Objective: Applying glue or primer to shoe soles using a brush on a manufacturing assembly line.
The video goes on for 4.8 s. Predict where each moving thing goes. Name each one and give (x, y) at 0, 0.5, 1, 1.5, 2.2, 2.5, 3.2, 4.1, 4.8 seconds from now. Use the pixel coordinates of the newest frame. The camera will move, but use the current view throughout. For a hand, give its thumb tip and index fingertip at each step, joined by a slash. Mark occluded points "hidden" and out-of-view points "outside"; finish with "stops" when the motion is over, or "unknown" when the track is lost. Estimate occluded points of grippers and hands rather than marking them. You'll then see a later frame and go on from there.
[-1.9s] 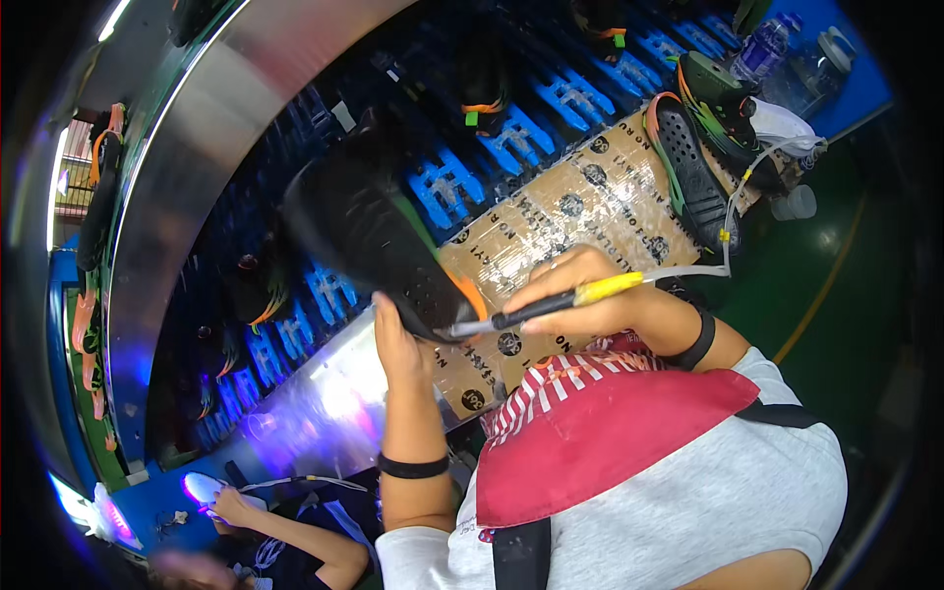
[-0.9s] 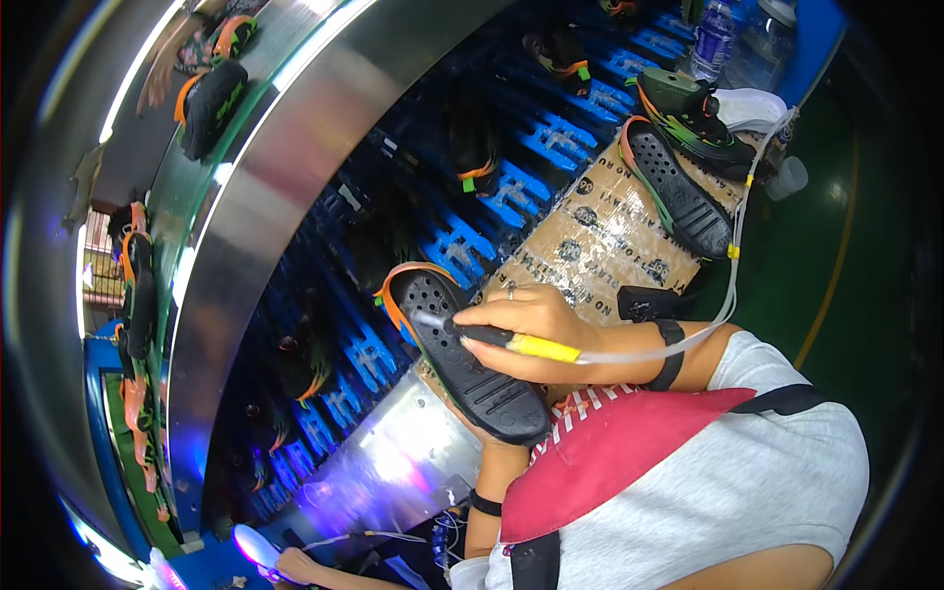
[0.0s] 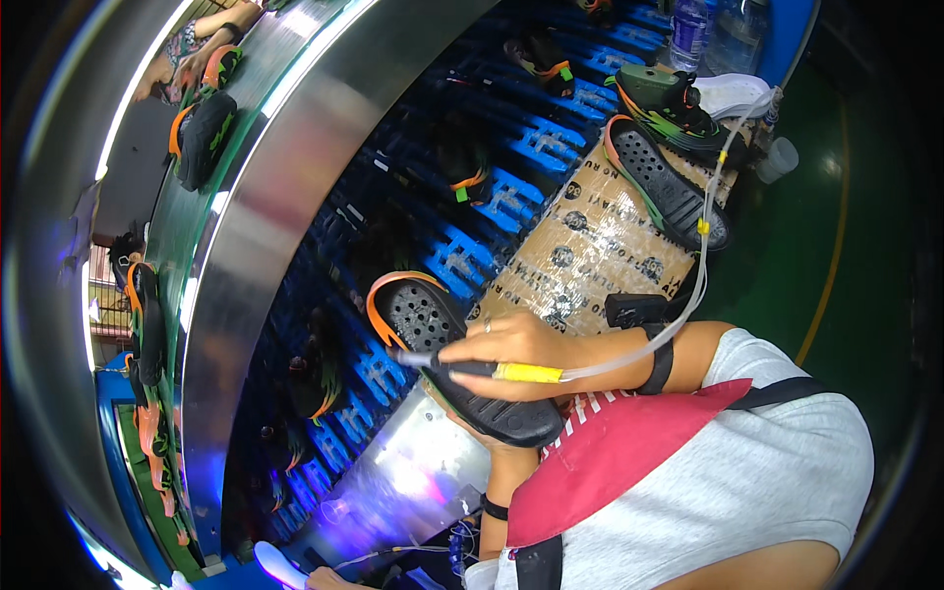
glue brush with black and yellow handle and feed tube: (481, 369) (489, 400) (502, 408) (514, 420) (527, 441) (528, 434) (537, 435) (546, 423) (532, 315)
black shoe sole with orange and green trim: (460, 363) (440, 357) (428, 366) (410, 359) (375, 383) (364, 382) (466, 342) (492, 383) (484, 383)
left hand: (443, 416)/(469, 362) (429, 402)/(455, 343) (424, 411)/(447, 348) (417, 409)/(438, 343) (386, 449)/(393, 363) (365, 453)/(374, 365) (387, 387)/(430, 339) (446, 374)/(476, 365) (444, 404)/(481, 375)
right hand: (465, 388)/(450, 369) (480, 404)/(460, 388) (493, 412)/(477, 399) (504, 433)/(482, 419) (517, 455)/(487, 445) (519, 447)/(492, 439) (531, 437)/(504, 444) (545, 421)/(522, 427) (512, 327)/(502, 307)

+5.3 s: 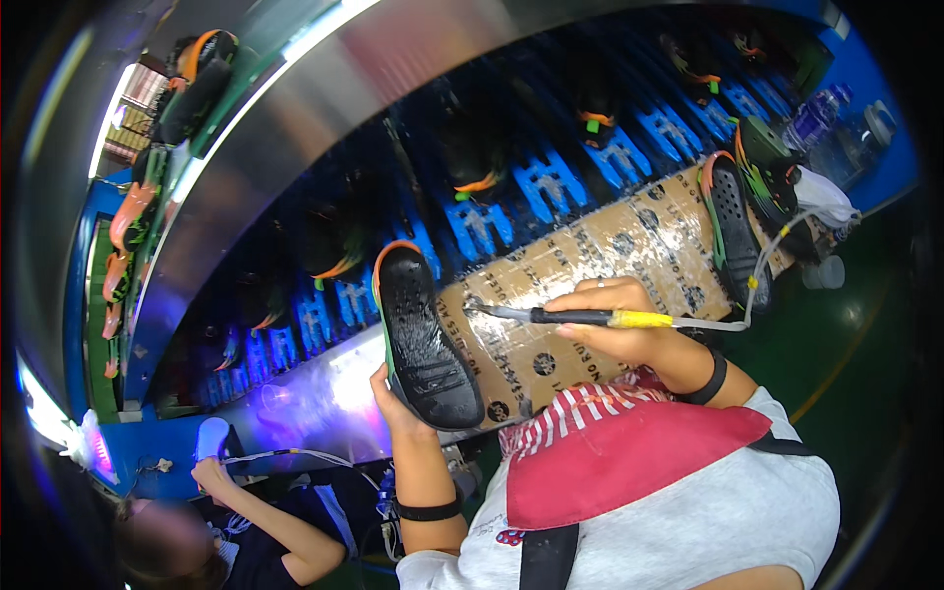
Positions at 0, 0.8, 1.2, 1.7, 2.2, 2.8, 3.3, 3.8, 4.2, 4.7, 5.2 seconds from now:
glue brush with black and yellow handle and feed tube: (578, 316) (593, 299) (599, 300) (606, 298) (641, 274) (562, 321) (561, 364) (582, 358) (574, 355) (577, 385) (577, 376)
black shoe sole with orange and green trim: (423, 342) (404, 366) stops
black shoe sole with orange and green trim: (115, 276) (115, 276) (120, 232) (152, 301) (341, 298) (525, 288) (503, 286) (471, 275) (438, 265) (401, 259) (458, 249)
left hand: (385, 362)/(413, 335) (137, 269)/(110, 276) (125, 239)/(116, 232) (162, 363)/(169, 286) (346, 342)/(391, 291) (512, 325)/(549, 304) (493, 334)/(537, 318) (465, 330)/(512, 308) (441, 316)/(493, 271) (407, 320)/(463, 265) (431, 320)/(469, 275)
right hand: (564, 335)/(550, 310) (580, 316)/(571, 291) (584, 315)/(575, 291) (594, 314)/(584, 290) (622, 285)/(610, 262) (549, 311)/(547, 282) (551, 351)/(540, 325) (561, 356)/(554, 336) (553, 373)/(543, 345) (559, 408)/(536, 383) (558, 394)/(537, 374)

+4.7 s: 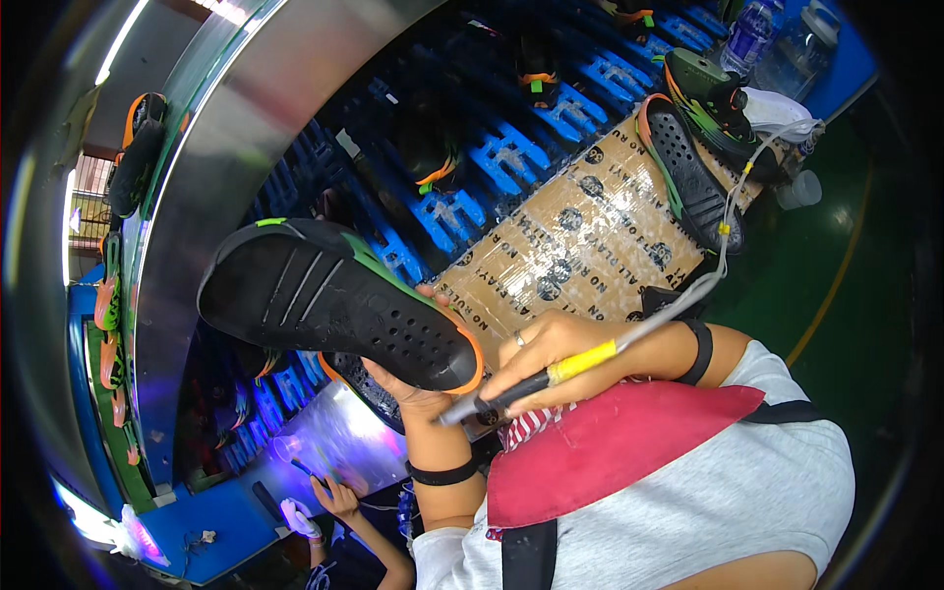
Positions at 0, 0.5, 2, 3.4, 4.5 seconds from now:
glue brush with black and yellow handle and feed tube: (528, 385) (527, 375) (540, 379) (456, 304) (459, 369)
black shoe sole with orange and green trim: (339, 302) (391, 276) (456, 289) (459, 322) (429, 308)
left hand: (359, 357)/(400, 290) (380, 351)/(411, 294) (414, 309)/(443, 296) (410, 378)/(438, 321) (407, 341)/(437, 281)
right hand: (515, 410)/(486, 392) (514, 395)/(486, 382) (537, 400)/(509, 392) (443, 301)/(442, 273) (449, 379)/(433, 356)

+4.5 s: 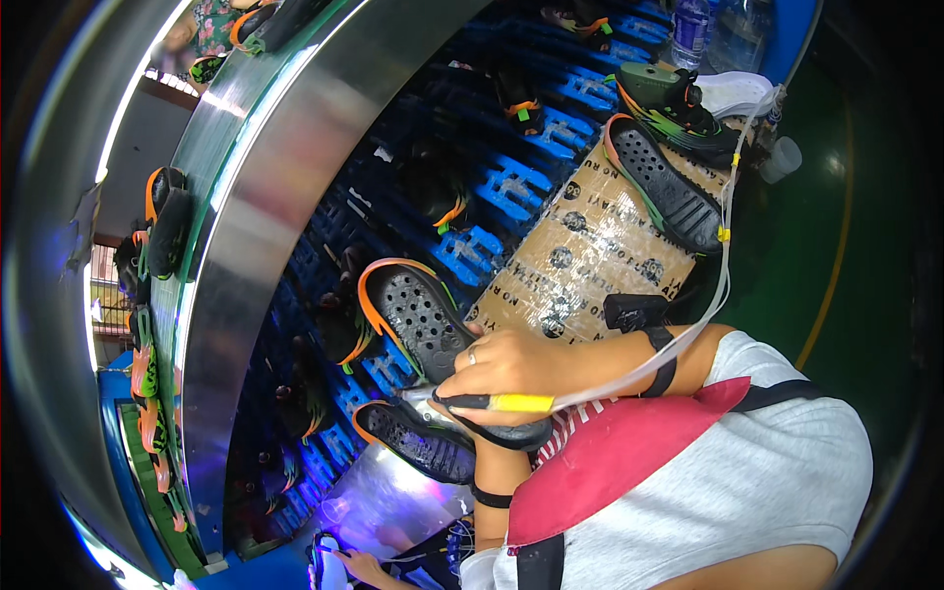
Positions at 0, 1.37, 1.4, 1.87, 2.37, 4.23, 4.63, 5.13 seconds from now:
glue brush with black and yellow handle and feed tube: (475, 401) (525, 440) (529, 436) (546, 439) (544, 439) (545, 377) (540, 361) (538, 353)
black shoe sole with orange and green trim: (447, 354) (374, 390) (374, 391) (364, 391) (450, 353) (440, 405) (351, 474) (392, 497)
left hand: (431, 386)/(451, 329) (377, 440)/(378, 353) (376, 443)/(380, 354) (358, 460)/(360, 363) (385, 393)/(427, 340) (402, 432)/(425, 400) (328, 490)/(341, 473) (341, 499)/(341, 493)
right hand: (468, 411)/(451, 393) (520, 457)/(487, 449) (524, 459)/(489, 452) (541, 462)/(505, 455) (541, 457)/(512, 454) (537, 398)/(515, 385) (537, 382)/(514, 363) (541, 372)/(520, 355)

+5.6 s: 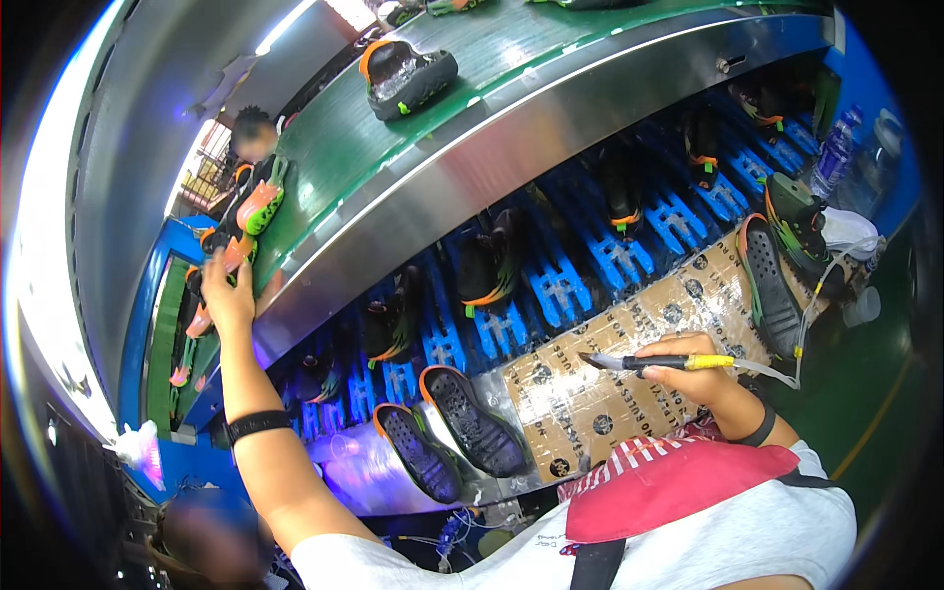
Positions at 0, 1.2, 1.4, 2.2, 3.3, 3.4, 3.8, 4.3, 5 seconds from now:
glue brush with black and yellow handle and feed tube: (658, 361) (648, 346) (655, 353) (666, 347) (675, 348) (674, 352) (681, 345) (679, 343) (688, 340)
black shoe sole with orange and green trim: (474, 422) (474, 422) (474, 422) (474, 422) (268, 197) (272, 187) (311, 160) stops
black shoe sole with orange and green trim: (261, 204) (261, 204) (274, 196) (234, 257) (234, 257) (234, 257) (237, 245) (217, 262) (330, 337)
left hand: (240, 264)/(213, 247) (233, 244)/(207, 227) (274, 206)/(262, 178) (439, 387)/(383, 372) (274, 190)/(230, 161) (263, 157)/(216, 140) (208, 231)/(184, 238) (183, 285)/(190, 275) (341, 381)/(379, 317)
right hand: (649, 375)/(639, 356) (636, 359)/(632, 339) (644, 365)/(639, 345) (663, 358)/(656, 340) (665, 360)/(658, 344) (665, 362)/(658, 346) (673, 356)/(665, 342) (669, 356)/(661, 340) (676, 352)/(669, 334)

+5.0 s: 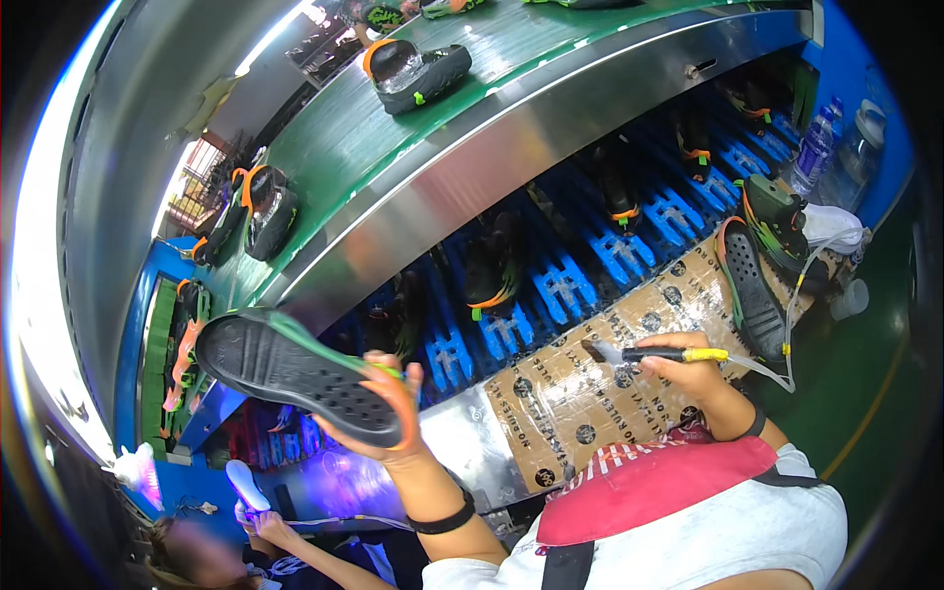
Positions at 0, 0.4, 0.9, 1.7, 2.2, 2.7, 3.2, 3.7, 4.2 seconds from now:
glue brush with black and yellow handle and feed tube: (658, 354) (660, 356) (578, 411) (591, 409) (584, 441) (595, 424) (594, 449) stops
black shoe sole with orange and green trim: (305, 378) (481, 366) (547, 370) (535, 364) (505, 360) (464, 363) (460, 356) (524, 342) (568, 356)
left hand: (320, 415)/(349, 355) (472, 396)/(529, 371) (542, 400)/(581, 377) (527, 401)/(566, 381) (509, 396)/(556, 369) (471, 398)/(513, 359) (466, 410)/(512, 363) (492, 389)/(522, 369) (514, 384)/(538, 369)
right hand: (645, 367)/(638, 348) (641, 368)/(631, 349) (571, 403)/(565, 386) (579, 403)/(574, 383) (574, 440)/(562, 420) (577, 450)/(561, 431) (583, 468)/(562, 451) (585, 472)/(567, 460) (578, 463)/(562, 447)

